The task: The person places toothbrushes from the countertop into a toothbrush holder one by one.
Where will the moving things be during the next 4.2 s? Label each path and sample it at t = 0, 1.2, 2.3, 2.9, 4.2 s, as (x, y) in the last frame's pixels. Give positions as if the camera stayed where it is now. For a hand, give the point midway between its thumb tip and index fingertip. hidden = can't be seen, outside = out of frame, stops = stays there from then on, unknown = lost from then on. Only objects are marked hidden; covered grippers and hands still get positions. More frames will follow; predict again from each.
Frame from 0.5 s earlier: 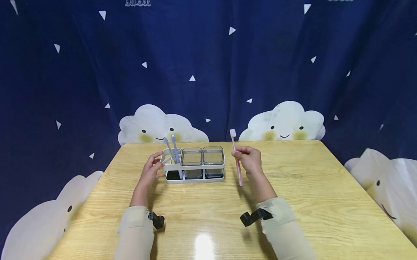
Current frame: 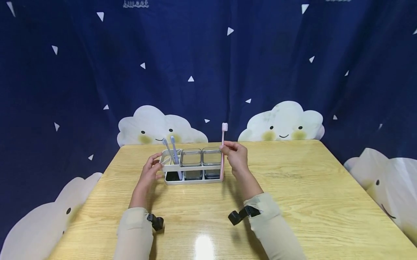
pink toothbrush: (223, 152) (196, 138) (178, 151) (173, 157) (172, 159)
right hand: (223, 145) (197, 135) (179, 147) (175, 156) (182, 158)

